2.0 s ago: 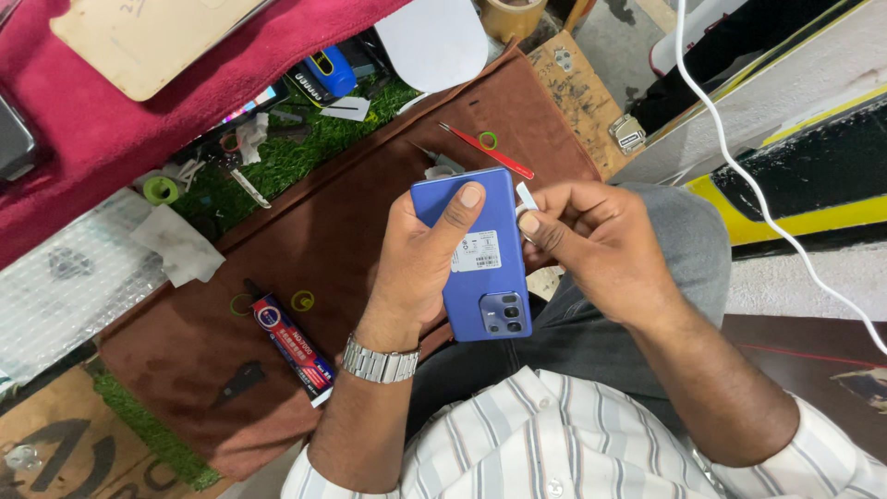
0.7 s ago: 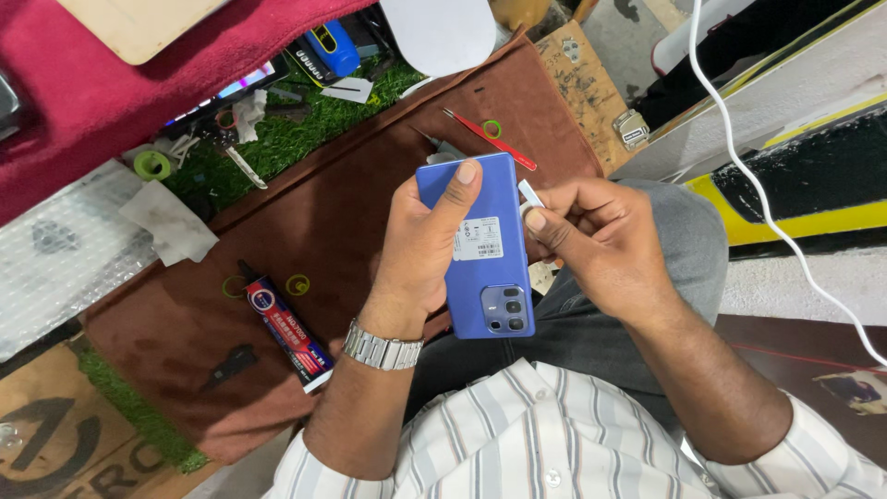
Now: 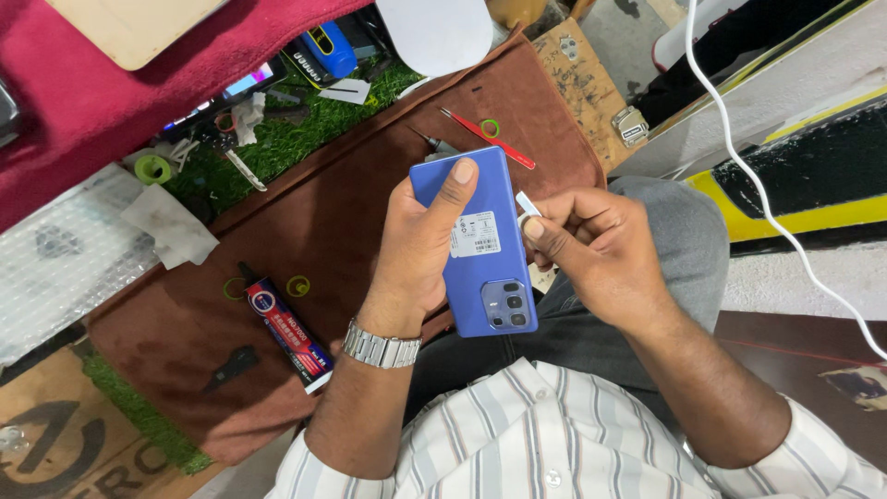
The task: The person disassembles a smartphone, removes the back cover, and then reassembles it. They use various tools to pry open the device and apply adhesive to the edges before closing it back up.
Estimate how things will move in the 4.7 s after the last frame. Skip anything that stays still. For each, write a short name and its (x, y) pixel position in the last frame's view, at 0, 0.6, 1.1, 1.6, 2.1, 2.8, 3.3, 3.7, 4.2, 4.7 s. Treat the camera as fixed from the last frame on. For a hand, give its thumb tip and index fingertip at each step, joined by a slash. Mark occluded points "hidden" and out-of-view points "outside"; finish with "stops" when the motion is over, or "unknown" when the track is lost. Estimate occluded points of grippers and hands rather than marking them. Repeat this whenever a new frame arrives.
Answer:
blue smartphone: (475, 243) (475, 243) (471, 243) (472, 247) (481, 250) (539, 352) (536, 373) (535, 380) (541, 386) (544, 385)
thin metal pry tool: (528, 211) (525, 202) (518, 203) (522, 212) (527, 214) (556, 308) (544, 333) stops
left hand: (464, 166)/(481, 175) (472, 170)/(491, 172) (467, 166)/(470, 159) (462, 164)/(470, 169) (468, 167)/(465, 164) (502, 321)/(527, 267) (498, 324)/(535, 300) (524, 337)/(524, 304) (543, 336)/(531, 295) (538, 322)/(538, 296)
right hand: (532, 226)/(527, 226) (529, 217)/(523, 214) (523, 219)/(518, 221) (525, 229)/(522, 232) (531, 232)/(527, 231) (569, 330)/(559, 322) (554, 359)/(545, 341) (554, 360)/(534, 336) (557, 356)/(549, 334) (560, 348)/(547, 351)

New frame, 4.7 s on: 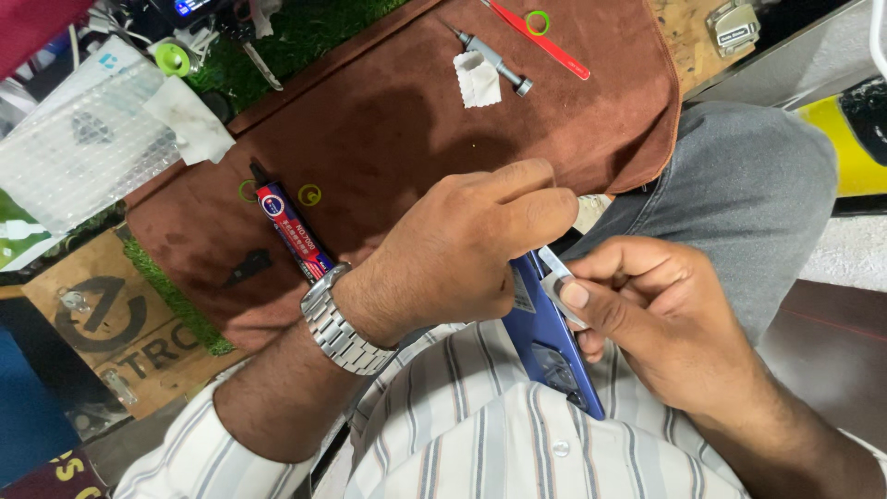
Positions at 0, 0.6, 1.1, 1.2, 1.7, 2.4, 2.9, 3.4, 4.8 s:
blue smartphone: (542, 327) (538, 334) (538, 333) (539, 332) (541, 322) (526, 344) (528, 353) (528, 354) (505, 381)
thin metal pry tool: (554, 270) (546, 288) (546, 287) (546, 285) (558, 264) (551, 285) (542, 291) (544, 291) (527, 314)
left hand: (550, 259)/(551, 230) (520, 263)/(538, 247) (521, 264)/(535, 248) (527, 264)/(535, 247) (532, 252)/(552, 220) (526, 291)/(551, 231) (515, 292)/(545, 249) (506, 293)/(546, 250) (488, 303)/(492, 252)
right hand: (574, 292)/(561, 294) (564, 313)/(556, 312) (563, 310)/(556, 317) (563, 306)/(556, 314) (571, 288)/(568, 285) (566, 316)/(564, 296) (561, 322)/(552, 314) (559, 318)/(556, 326) (540, 344)/(537, 330)

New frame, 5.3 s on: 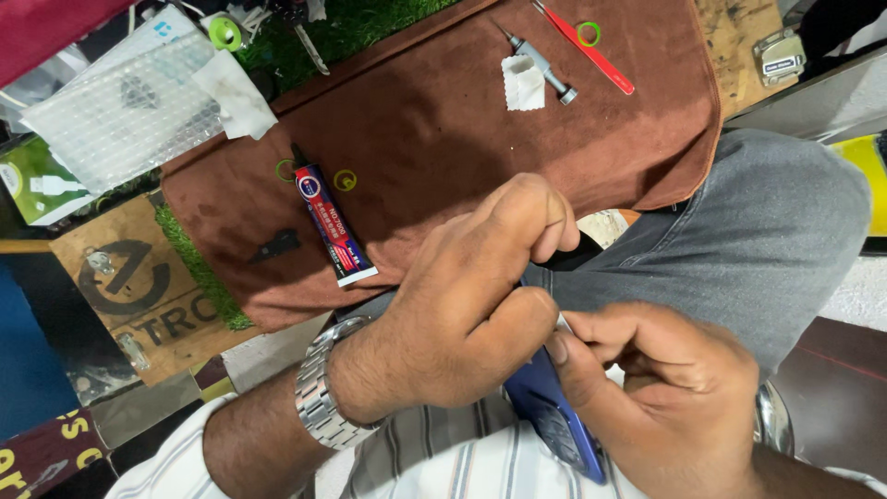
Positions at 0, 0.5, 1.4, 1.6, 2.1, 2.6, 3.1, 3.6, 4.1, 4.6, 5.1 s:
blue smartphone: (545, 392) (543, 390) (533, 245) (545, 236) (608, 363) (578, 409) (588, 408) (594, 423) (602, 426) stops
thin metal pry tool: (563, 324) (566, 350) (611, 223) (646, 210) (708, 261) (662, 400) (665, 419) (668, 438) stops
left hand: (528, 297)/(542, 246) (523, 296)/(534, 244) (508, 220)/(539, 193) (531, 236)/(569, 208) (594, 367)/(601, 317) (604, 424)/(597, 345) (614, 424)/(608, 355) (629, 465)/(609, 382) (628, 456)/(606, 393) (617, 456)/(600, 396) (617, 460)/(605, 402)
right hand: (562, 348)/(566, 328) (589, 370)/(599, 349) (615, 236)/(615, 235) (644, 216)/(644, 205) (708, 275)/(755, 233) (694, 415)/(681, 395) (701, 458)/(662, 411) (713, 452)/(675, 423) (704, 436)/(678, 426) (668, 435)/(677, 427) (680, 434)/(688, 428)

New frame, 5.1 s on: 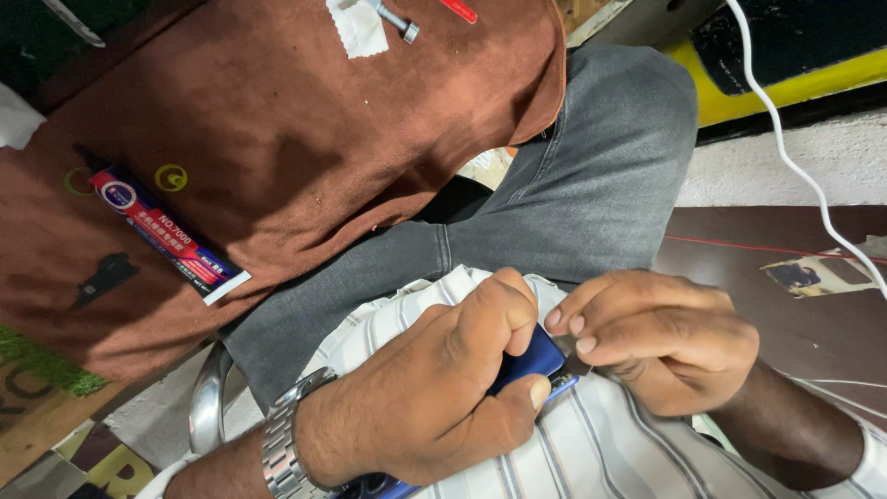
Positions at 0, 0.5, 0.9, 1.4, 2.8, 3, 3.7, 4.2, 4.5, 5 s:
blue smartphone: (516, 370) (516, 365) (511, 364) (507, 362) (375, 378) (373, 383) (339, 405) (349, 393) (373, 407) (368, 399)
thin metal pry tool: (575, 363) (566, 348) (566, 347) (554, 347) (539, 243) (537, 232) (442, 253) (425, 283) (467, 318) (441, 345)
left hand: (535, 396)/(512, 344) (534, 392)/(512, 338) (526, 392)/(502, 340) (521, 387)/(499, 340) (333, 277)/(361, 255) (321, 284)/(369, 248) (253, 330)/(348, 257) (269, 315)/(348, 262) (372, 308)/(329, 272) (354, 298)/(330, 281)
right hand: (587, 350)/(591, 342) (605, 333)/(586, 335) (594, 324)/(577, 329) (579, 319)/(571, 325) (542, 256)/(536, 230) (543, 266)/(536, 239) (460, 285)/(465, 241) (450, 323)/(465, 287) (485, 353)/(500, 318) (456, 370)/(467, 338)

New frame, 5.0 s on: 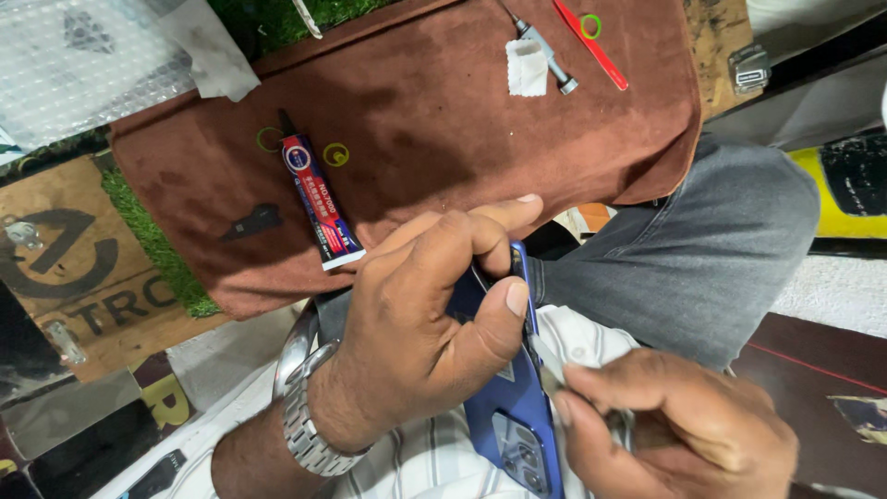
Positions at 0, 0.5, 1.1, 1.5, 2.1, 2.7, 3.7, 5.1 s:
blue smartphone: (510, 385) (511, 386) (507, 384) (509, 400) (493, 388) (493, 393) (512, 355) (586, 441)
thin metal pry tool: (549, 363) (543, 361) (548, 404) (596, 400) (523, 391) (532, 415) (747, 325) (649, 455)
left hand: (525, 293)/(492, 274) (522, 287)/(492, 273) (512, 289)/(483, 271) (513, 348)/(495, 261) (483, 335)/(471, 238) (482, 333)/(476, 215) (526, 285)/(499, 190) (583, 482)/(578, 400)
right hand: (556, 391)/(579, 363) (550, 389)/(575, 366) (566, 414)/(590, 396) (609, 429)/(627, 392) (548, 439)/(565, 412) (589, 431)/(593, 435) (730, 367)/(736, 329) (660, 465)/(668, 439)

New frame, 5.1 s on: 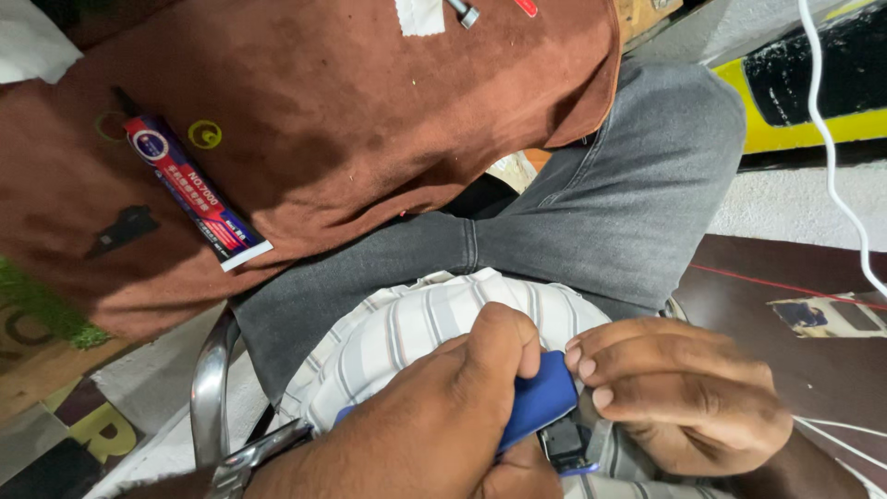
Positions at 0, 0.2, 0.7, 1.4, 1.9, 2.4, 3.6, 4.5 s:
blue smartphone: (527, 409) (530, 410) (539, 411) (541, 409) (542, 410) (542, 409) (549, 421) (546, 420)
thin metal pry tool: (588, 413) (594, 428) (590, 410) (563, 436) (559, 416) (559, 410) (561, 366) (548, 341)
left hand: (527, 451)/(515, 367) (522, 450)/(506, 383) (533, 448)/(511, 391) (529, 444)/(514, 373) (525, 441)/(510, 356) (524, 436)/(515, 346) (517, 421)/(545, 369) (507, 398)/(530, 351)
right hand: (600, 421)/(605, 394) (592, 416)/(600, 394) (604, 420)/(598, 388) (589, 442)/(570, 392) (601, 430)/(584, 384) (591, 415)/(574, 370) (595, 344)/(581, 325) (578, 310)/(555, 315)

